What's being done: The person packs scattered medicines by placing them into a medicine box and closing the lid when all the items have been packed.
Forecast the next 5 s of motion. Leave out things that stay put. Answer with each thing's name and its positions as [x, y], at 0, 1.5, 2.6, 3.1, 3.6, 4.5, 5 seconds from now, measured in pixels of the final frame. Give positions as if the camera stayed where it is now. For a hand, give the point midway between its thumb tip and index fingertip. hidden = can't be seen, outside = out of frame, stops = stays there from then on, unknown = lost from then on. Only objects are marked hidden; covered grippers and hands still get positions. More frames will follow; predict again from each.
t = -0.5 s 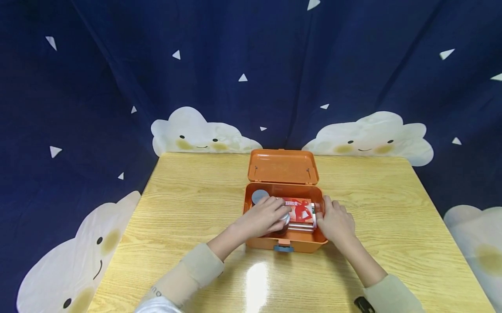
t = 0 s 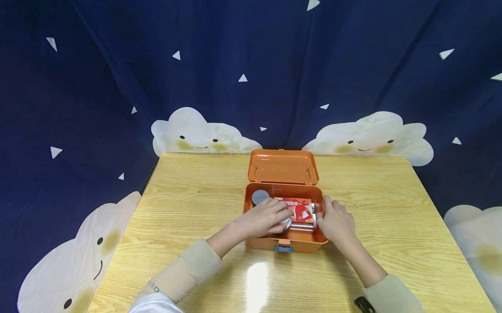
small white medicine bottle: [286, 223] [282, 233] stops
left hand: [292, 220] [289, 235] [288, 236] [290, 220] [267, 165] [251, 160] [257, 165]

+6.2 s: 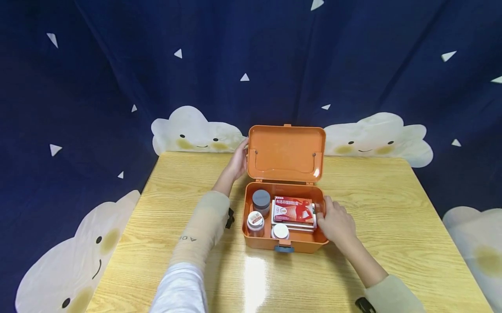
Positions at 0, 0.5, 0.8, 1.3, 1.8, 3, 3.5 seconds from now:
orange medicine box with hinged lid: [285, 193] [286, 194] [287, 196] [287, 205] [286, 213] stops
left hand: [255, 139] [255, 130] [257, 134] [256, 157] [258, 173] [257, 215] [257, 220]
right hand: [324, 205] [324, 205] [324, 205] [323, 200] [340, 175] [322, 217] [321, 224]

